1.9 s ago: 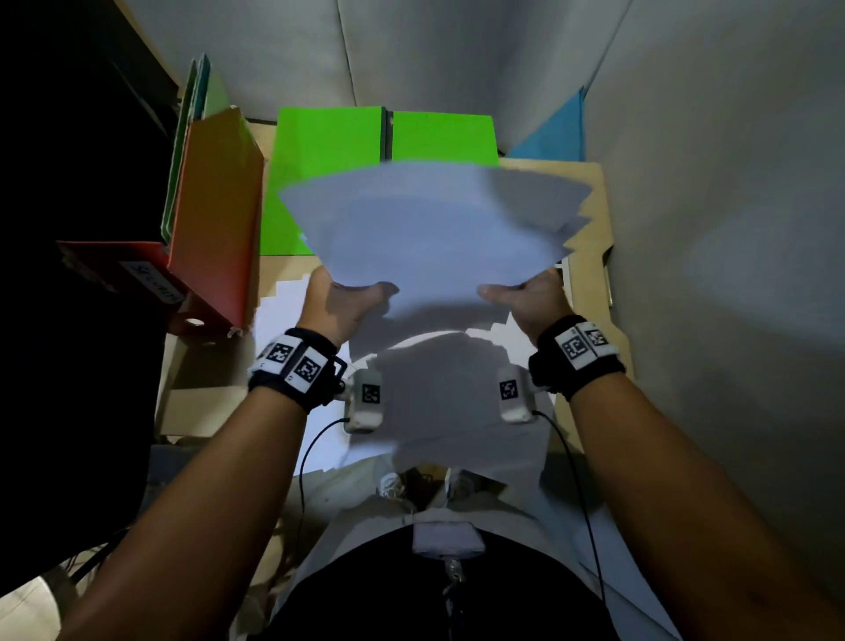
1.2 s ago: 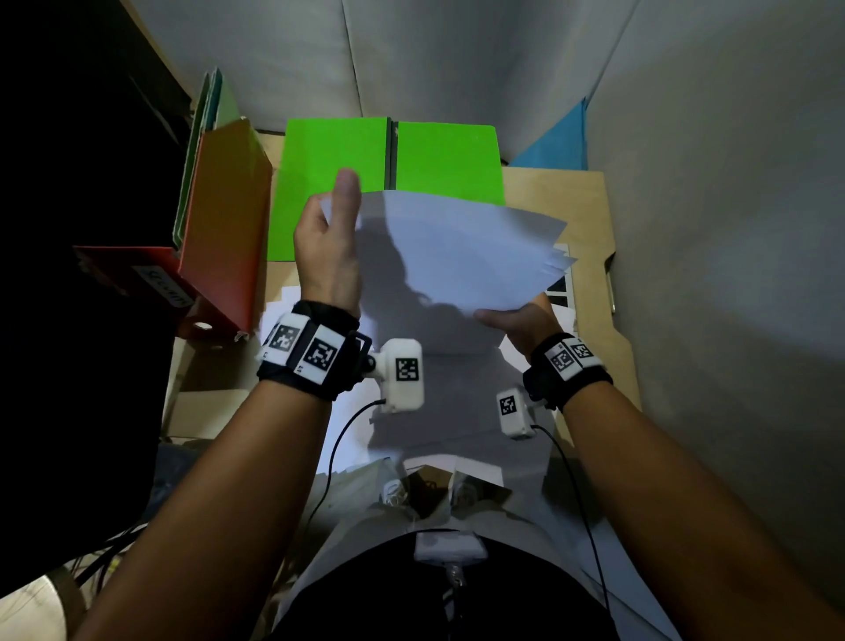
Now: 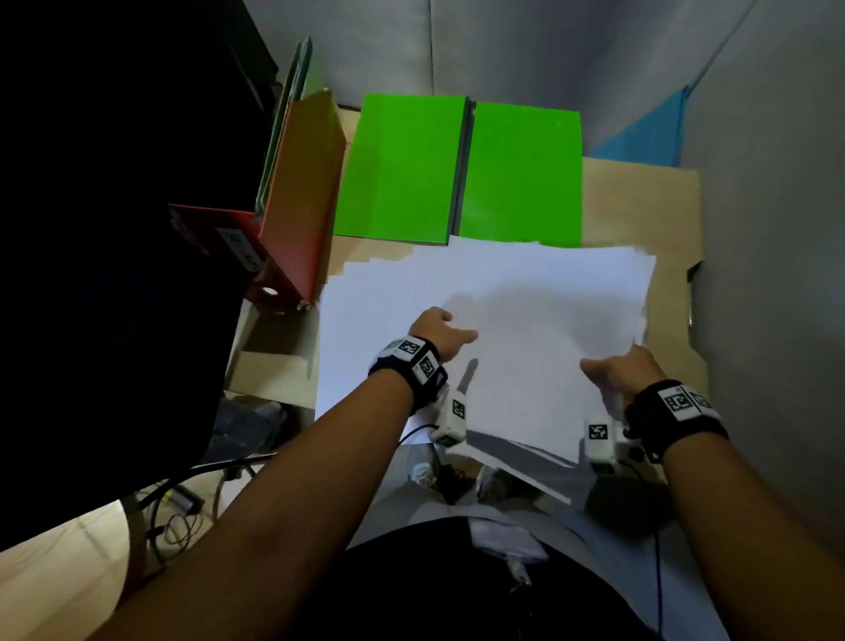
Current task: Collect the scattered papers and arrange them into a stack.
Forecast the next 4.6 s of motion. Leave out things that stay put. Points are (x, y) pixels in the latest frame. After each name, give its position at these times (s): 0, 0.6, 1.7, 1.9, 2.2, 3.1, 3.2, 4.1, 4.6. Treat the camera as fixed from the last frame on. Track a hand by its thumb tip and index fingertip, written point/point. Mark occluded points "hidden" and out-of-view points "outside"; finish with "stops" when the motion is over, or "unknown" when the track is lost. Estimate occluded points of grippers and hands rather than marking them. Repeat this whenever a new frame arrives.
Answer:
stack of white papers: (548, 344) (573, 382) (565, 367) (565, 356) (594, 401) (504, 356) (511, 360) (527, 270) (526, 283)
fanned bunch of white sheets: (370, 324) (405, 327) (406, 259) (481, 205) (591, 273) hidden hidden hidden hidden
left hand: (464, 332)/(435, 319) (381, 344)/(357, 339) (390, 257)/(380, 259) (446, 234)/(441, 240) (469, 262)/(461, 249) (454, 354)/(425, 344) (460, 355)/(430, 340) (473, 294)/(465, 284) (494, 297)/(462, 254)
right hand: (583, 363)/(608, 352) (604, 396)/(621, 395) (607, 387)/(618, 379) (589, 372)/(603, 372) (582, 334)/(573, 348) (574, 325)/(567, 363) (571, 327)/(561, 364) (564, 315)/(569, 279) (556, 310)/(575, 288)

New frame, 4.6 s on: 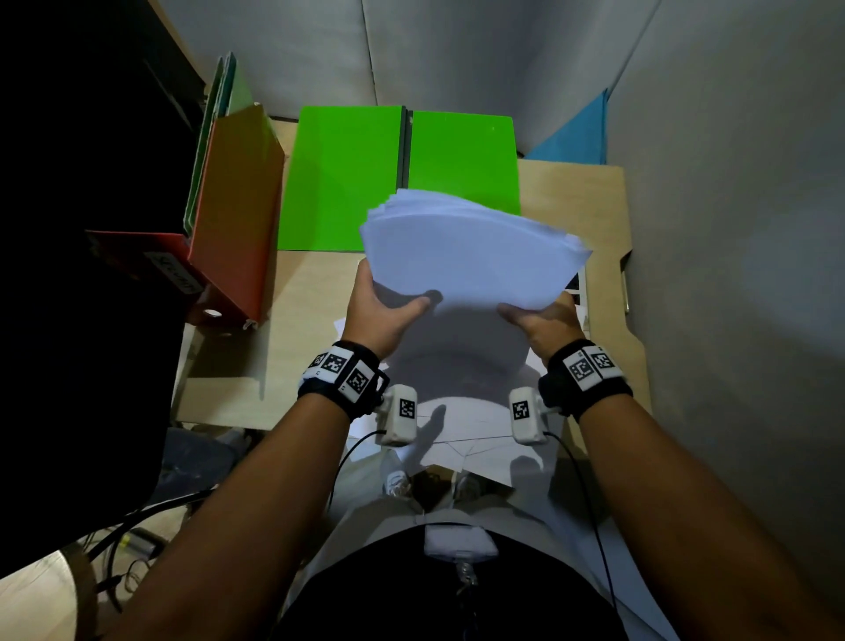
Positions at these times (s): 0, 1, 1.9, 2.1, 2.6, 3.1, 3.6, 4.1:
stack of white papers: (465, 284) (494, 267) (503, 374) (497, 368) (527, 351) (525, 350) (465, 334) (463, 337)
thin bunch of white sheets: hidden hidden (409, 318) (403, 319) (396, 317) (395, 257) (439, 307) (443, 310)
left hand: (433, 300)/(400, 261) (402, 214)/(374, 214) (402, 352)/(379, 351) (383, 348)/(371, 346) (355, 302)/(351, 305) (383, 245)/(386, 221) (398, 329)/(392, 324) (405, 338)/(401, 332)
right hand: (496, 308)/(513, 284) (537, 293)/(544, 284) (542, 384)/(557, 361) (534, 381)/(544, 384) (568, 363)/(577, 367) (549, 361)/(560, 364) (531, 350)/(528, 349) (557, 292)/(503, 306)

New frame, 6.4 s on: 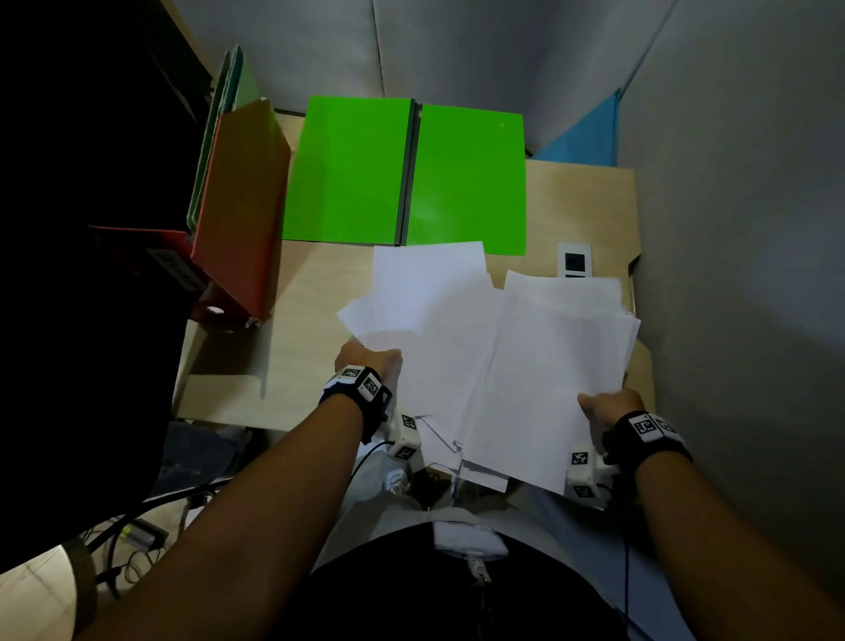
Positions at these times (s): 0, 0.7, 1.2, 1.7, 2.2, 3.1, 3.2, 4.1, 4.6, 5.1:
stack of white papers: (548, 383) (554, 376) (545, 354) (467, 363) (459, 362) (466, 361) (466, 364) (480, 357) (497, 334) (543, 324)
loose bunch of white sheets: (422, 330) (385, 293) (390, 251) (435, 342) hidden hidden hidden hidden hidden hidden
white paper sheet: hidden hidden hidden hidden hidden hidden hidden hidden (403, 367) (426, 358)
left hand: (401, 349)/(370, 353) (353, 299)/(339, 298) (377, 256)/(354, 290) (391, 355)/(384, 357) (379, 374)/(369, 349) (407, 361)/(383, 353) (400, 366)/(385, 349) (420, 349)/(382, 318) (410, 356)/(371, 333) (412, 379)/(392, 373)
right hand: (580, 397)/(594, 404) (586, 389)/(601, 396) (554, 378)/(565, 380) (530, 393)/(531, 394) unknown

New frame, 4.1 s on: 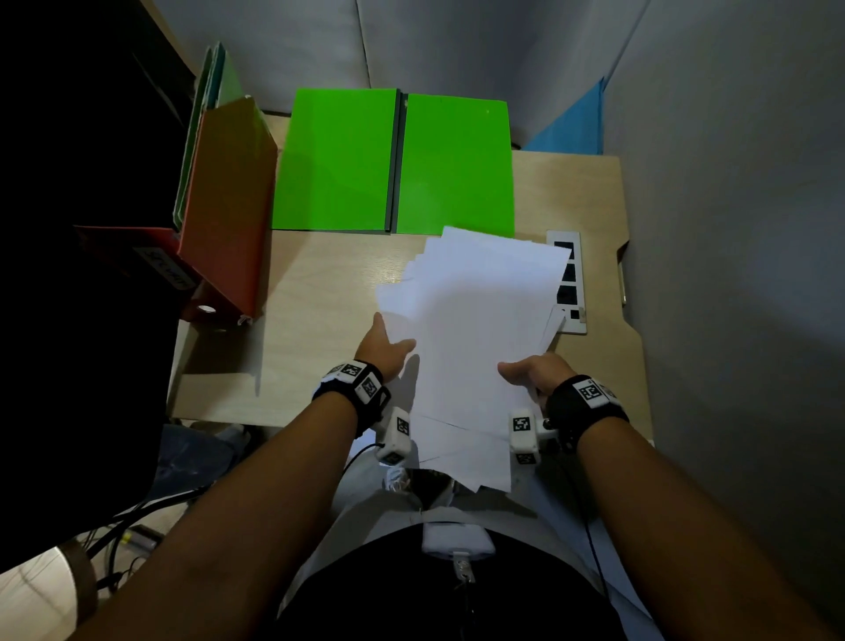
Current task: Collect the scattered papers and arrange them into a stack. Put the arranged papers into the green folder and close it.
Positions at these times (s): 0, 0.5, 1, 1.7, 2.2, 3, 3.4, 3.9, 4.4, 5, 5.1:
stack of white papers: (473, 346) (487, 322) (532, 310) (531, 337) (460, 338) (459, 301) (464, 190) (467, 238) (460, 254) (456, 260) (457, 265)
white paper sheet: hidden (397, 360) (419, 349) (419, 209) (454, 329) hidden hidden hidden hidden hidden hidden
left hand: (412, 340)/(373, 311) (403, 348)/(363, 327) (406, 371)/(386, 365) (361, 243)/(359, 256) (393, 329)/(387, 351) (405, 337)/(370, 326) (411, 247)/(395, 225) (427, 269)/(399, 240) (420, 265)/(374, 237) (411, 258)/(364, 238) (352, 208)/(345, 209)
right hand: (495, 366)/(510, 374) (523, 344)/(521, 323) (558, 335)/(549, 319) (541, 350)/(538, 345) (525, 351)/(512, 349) (491, 331)/(506, 312) (500, 266)/(516, 237) (498, 283)/(532, 266) (502, 287)/(530, 266) (499, 298)/(526, 270) (500, 297)/(528, 269)

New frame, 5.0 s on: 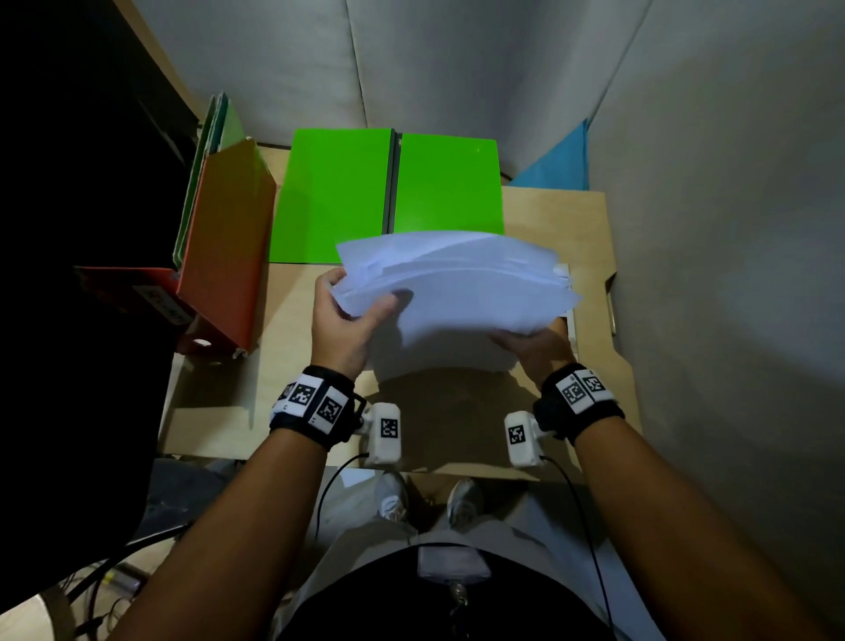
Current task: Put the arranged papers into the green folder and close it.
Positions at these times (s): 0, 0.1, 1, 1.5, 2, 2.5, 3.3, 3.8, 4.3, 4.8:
stack of white papers: (449, 297) (449, 302) (451, 311) (444, 313) (450, 306) (444, 295) (431, 320) (447, 320) (448, 322) (448, 293)
left hand: (405, 298)/(359, 278) (348, 254)/(341, 251) (401, 259)/(396, 259) (358, 255)/(329, 232) (403, 279)/(349, 241) (394, 304)/(358, 280) (376, 288)/(335, 264) (480, 300)/(497, 281) (491, 289)/(461, 210) (407, 316)/(371, 274)
right hand: (491, 333)/(517, 304) (492, 332)/(519, 303) (492, 338)/(513, 308) (493, 339)/(511, 312) (488, 337)/(521, 314) (492, 337)/(508, 306) (471, 345)/(496, 318) (473, 350)/(489, 318) (480, 344)/(494, 319) (486, 329)/(503, 304)

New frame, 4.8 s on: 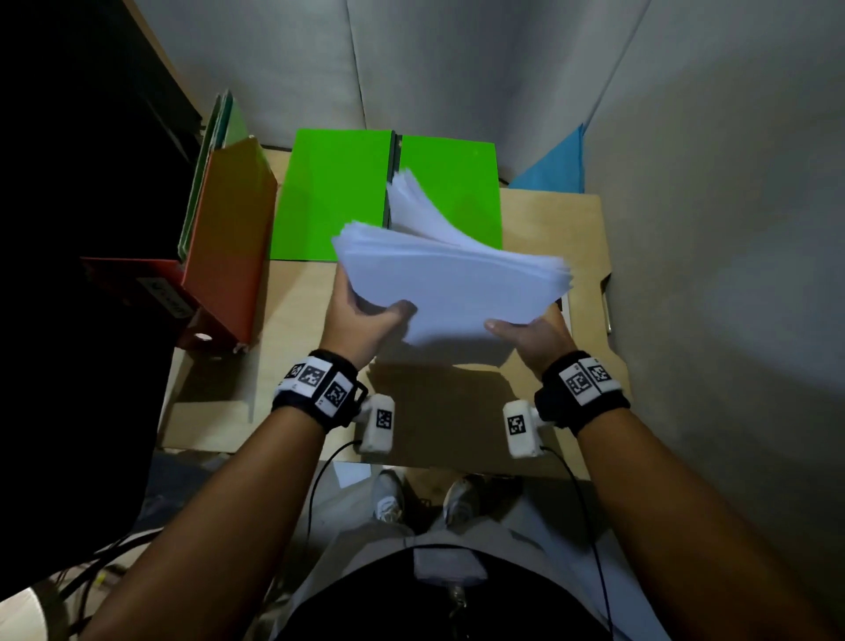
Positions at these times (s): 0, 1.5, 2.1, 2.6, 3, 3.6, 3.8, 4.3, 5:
stack of white papers: (449, 288) (449, 311) (447, 310) (447, 293) (429, 308) (435, 311) (431, 320) (433, 316) (429, 341)
left hand: (408, 309)/(374, 268) (387, 247)/(372, 264) (394, 268)/(374, 264) (389, 301)/(366, 268) (393, 343)/(374, 320) (375, 311)/(293, 240) (396, 303)/(392, 261) (353, 303)/(354, 286) (365, 352)/(358, 356)
right hand: (485, 324)/(502, 300) (484, 329)/(505, 303) (479, 331)/(497, 310) (486, 315)/(499, 297) (459, 339)/(473, 321) (484, 327)/(492, 319) (474, 319)/(479, 313) (505, 326)/(511, 298) (504, 353)/(530, 343)

